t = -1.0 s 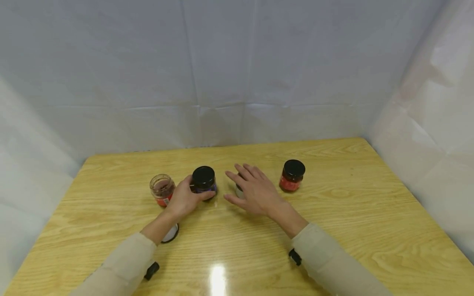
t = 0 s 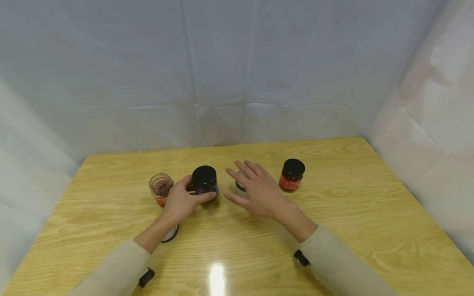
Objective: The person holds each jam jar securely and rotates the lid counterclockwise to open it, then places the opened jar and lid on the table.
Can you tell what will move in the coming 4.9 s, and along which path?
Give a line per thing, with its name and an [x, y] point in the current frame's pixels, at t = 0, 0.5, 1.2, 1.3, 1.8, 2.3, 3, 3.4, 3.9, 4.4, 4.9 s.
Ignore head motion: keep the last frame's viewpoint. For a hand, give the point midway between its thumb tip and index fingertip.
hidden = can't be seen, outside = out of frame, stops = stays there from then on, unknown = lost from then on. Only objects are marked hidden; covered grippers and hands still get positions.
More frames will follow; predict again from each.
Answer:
jam jar with blue label: [205, 187] [208, 196] [212, 213] [212, 215] [217, 226] [221, 232] [222, 237] [223, 238] stops
black jar lid with white inside: [204, 175] [207, 183] [219, 203] [221, 206] [231, 219] [238, 226] [240, 234] stops
left hand: [205, 183] [208, 192] [214, 210] [215, 212] [219, 224] [221, 231] [224, 238] stops
right hand: [222, 181] [227, 185] [236, 196] [237, 197] [231, 210] [226, 221] [225, 232] [228, 228] [229, 230] stops

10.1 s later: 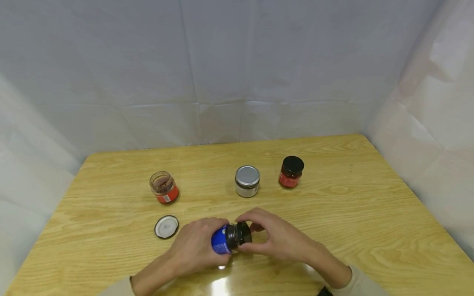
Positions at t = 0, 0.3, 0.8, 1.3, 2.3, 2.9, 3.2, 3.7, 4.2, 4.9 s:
jam jar with blue label: [227, 238] [227, 239] [227, 239] [226, 239] [226, 235] [221, 221] [216, 207] [208, 182] [208, 177] [206, 178]
black jar lid with white inside: [244, 234] [243, 231] [244, 234] [244, 231] [245, 232] [248, 220] [246, 219] [243, 221] stops
left hand: [225, 237] [225, 237] [225, 238] [224, 237] [224, 234] [218, 220] [213, 206] [207, 181] [205, 176] [204, 174]
right hand: [232, 231] [233, 222] [232, 231] [234, 223] [233, 231] [237, 217] [237, 217] [233, 218] stops

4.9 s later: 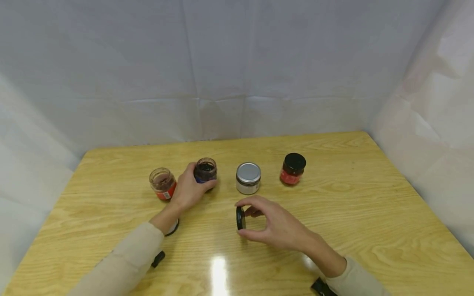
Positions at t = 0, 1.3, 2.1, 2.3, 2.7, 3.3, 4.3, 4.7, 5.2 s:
black jar lid with white inside: [241, 219] [233, 212] [215, 218] [213, 220] stops
left hand: [204, 171] [197, 195] [195, 216] [194, 219] [192, 219] [192, 222] [191, 223] [191, 222] [195, 219]
right hand: [231, 216] [224, 210] [208, 215] [206, 217] [205, 218] [206, 218] [205, 219] [204, 217] [214, 207]

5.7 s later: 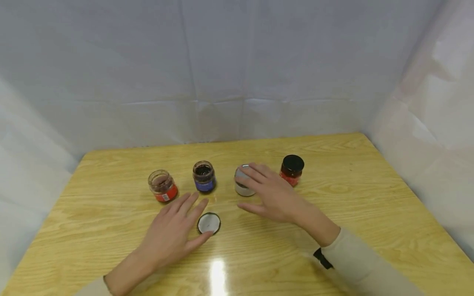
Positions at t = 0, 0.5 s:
left hand: [205, 214] [218, 203]
right hand: [232, 189] [249, 177]

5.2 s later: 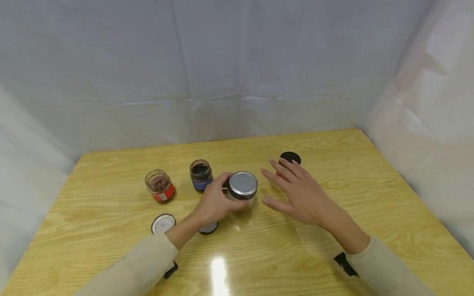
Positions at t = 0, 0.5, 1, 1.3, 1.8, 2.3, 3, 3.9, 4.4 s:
white-label jam jar with silver lid: [241, 189] [240, 200] [237, 207] [237, 211] [237, 214] [236, 216] [237, 218] stops
left hand: [238, 187] [237, 199] [234, 206] [235, 209] [234, 212] [233, 215] [235, 218] stops

